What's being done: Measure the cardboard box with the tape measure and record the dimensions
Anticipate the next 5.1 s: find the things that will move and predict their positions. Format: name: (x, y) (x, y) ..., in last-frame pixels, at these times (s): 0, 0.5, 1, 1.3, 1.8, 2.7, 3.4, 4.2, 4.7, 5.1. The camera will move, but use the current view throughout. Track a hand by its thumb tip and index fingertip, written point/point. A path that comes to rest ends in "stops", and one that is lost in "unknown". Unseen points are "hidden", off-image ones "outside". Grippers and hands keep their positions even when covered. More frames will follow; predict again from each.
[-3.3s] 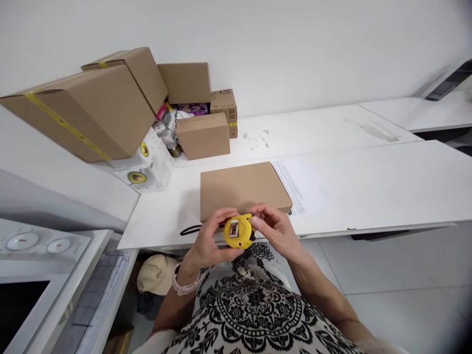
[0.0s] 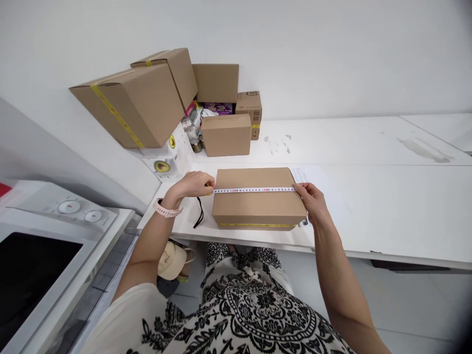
yellow tape measure: (209, 184) (209, 185) (208, 185) (208, 185) (209, 184) (207, 192) (208, 191) (269, 258) (272, 237) (273, 236)
left hand: (209, 189)/(211, 194) (210, 190)/(209, 195) (210, 190)/(208, 195) (210, 191)/(208, 195) (211, 190)/(207, 194) (211, 190)/(208, 195) (210, 190)/(211, 195) (276, 268)/(272, 240) (290, 253)/(276, 226) (294, 250)/(275, 224)
right hand: (293, 183)/(297, 190) (293, 183)/(297, 190) (293, 184)/(297, 190) (293, 183)/(297, 190) (296, 184)/(298, 194) (294, 186)/(292, 187) (315, 175)/(320, 183) (254, 165)/(258, 166) (255, 170)/(264, 170) (254, 166)/(263, 166)

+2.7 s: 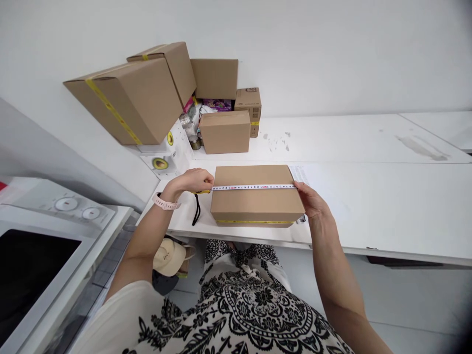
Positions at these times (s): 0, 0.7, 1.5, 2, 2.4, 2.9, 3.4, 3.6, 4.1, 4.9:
yellow tape measure: (205, 189) (206, 188) (266, 254) (270, 234) (271, 232) (265, 235) (265, 235) (264, 232) (264, 231) (267, 268)
left hand: (209, 187)/(206, 192) (209, 187)/(210, 192) (273, 264)/(270, 237) (287, 249)/(274, 223) (291, 246)/(273, 220) (282, 248)/(268, 222) (282, 247)/(268, 223) (281, 243)/(266, 222) (282, 242)/(268, 222) (264, 312)/(274, 255)
right hand: (293, 183)/(290, 184) (313, 171)/(318, 180) (253, 162)/(257, 163) (254, 167)/(263, 167) (252, 164)/(262, 163) (253, 164)/(260, 165) (253, 164)/(261, 165) (254, 163)/(262, 165) (256, 152)/(261, 164) (358, 176)/(352, 169)

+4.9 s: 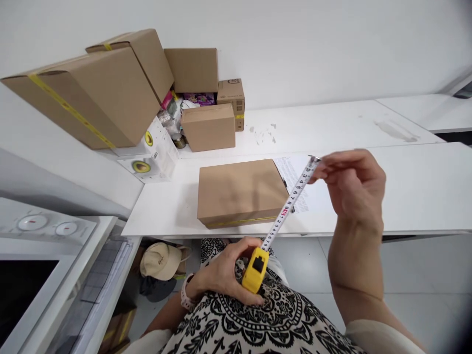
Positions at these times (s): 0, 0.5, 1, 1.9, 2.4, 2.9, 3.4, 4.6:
cardboard box with yellow tape: (242, 193) (241, 193) (249, 202) (244, 201) stops
yellow tape measure: (256, 270) (186, 234) (183, 207) (247, 241) (255, 243) stops
left hand: (257, 313)/(264, 253) (195, 236)/(184, 222) (193, 210)/(180, 195) (268, 254)/(252, 236) (273, 258)/(260, 232) (275, 260)/(260, 229) stops
right hand: (339, 168)/(332, 160) (283, 215)/(277, 206) (291, 184)/(292, 177) (249, 166)/(241, 167) (250, 168)/(239, 169) stops

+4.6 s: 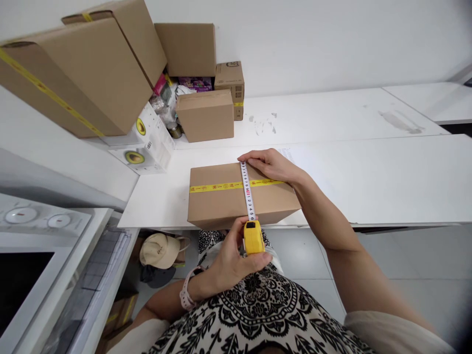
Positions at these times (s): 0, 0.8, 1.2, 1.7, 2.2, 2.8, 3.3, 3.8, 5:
yellow tape measure: (253, 238) (264, 260) (255, 250) (236, 183) (205, 212) (183, 195) stops
black and white pen: hidden hidden (289, 176) (285, 185) (318, 178) (292, 186) (332, 150) (200, 149) (265, 139)
printed sheet of paper: (292, 165) (292, 165) (292, 165) (292, 165) (292, 165) (305, 169) (314, 151) (246, 148) (238, 143)
left hand: (273, 257)/(258, 224) (272, 294)/(271, 231) (269, 272)/(257, 219) (245, 189)/(227, 167) (212, 217)/(201, 202) (192, 198)/(178, 195) (181, 183)/(162, 172) (210, 170)/(189, 151) (243, 178)/(241, 162)
right hand: (249, 161)/(237, 162) (306, 207)/(310, 211) (330, 198)/(326, 190) (286, 187)/(283, 180) (315, 184)/(313, 181) (284, 195)/(284, 196) (317, 163)/(309, 164) (210, 164)/(201, 168) (247, 129)/(246, 131)

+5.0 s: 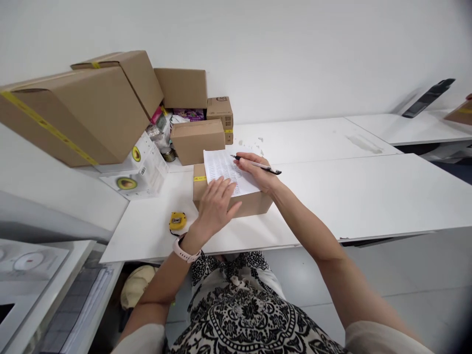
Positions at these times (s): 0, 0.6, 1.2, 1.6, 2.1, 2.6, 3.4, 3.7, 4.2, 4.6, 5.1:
black and white pen: (257, 164) (263, 156) stops
right hand: (240, 157)/(239, 157) (238, 167)/(247, 170) (242, 172)/(251, 173) stops

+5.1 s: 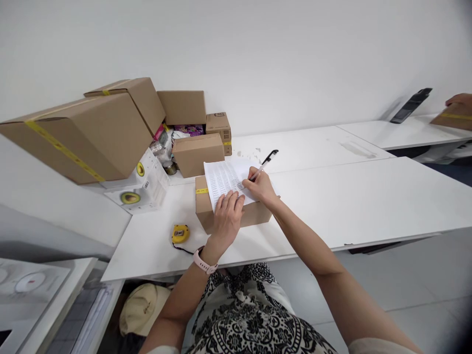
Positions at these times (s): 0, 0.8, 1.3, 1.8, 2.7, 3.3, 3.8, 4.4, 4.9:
cardboard box with yellow tape: (232, 199) (232, 199) (232, 199) (232, 199) (232, 199) (232, 199) (236, 199) (242, 205) (245, 204)
yellow tape measure: (180, 234) (180, 234) (180, 234) (180, 234) (186, 232) (184, 233) (187, 227) (183, 227) (234, 249)
black and white pen: (261, 167) (259, 168) (260, 168) (296, 195) (351, 208) (288, 208) stops
printed sheet of paper: (233, 181) (233, 181) (233, 182) (239, 182) (319, 212) (292, 194) stops
left hand: (239, 207)/(244, 197) (240, 207)/(244, 197) (240, 207)/(244, 197) (236, 200)/(242, 195) (188, 230)/(185, 221) (191, 232)/(181, 223) (173, 226)/(186, 219) (169, 223)/(185, 213) (242, 268)/(226, 219)
right hand: (245, 182)/(252, 182) (246, 183)/(252, 181) (246, 181)/(252, 181) (284, 167)/(281, 174) (326, 206)/(336, 204) (288, 199)/(280, 196) (285, 205)/(272, 204) (277, 202)/(278, 194) (250, 235)/(241, 231)

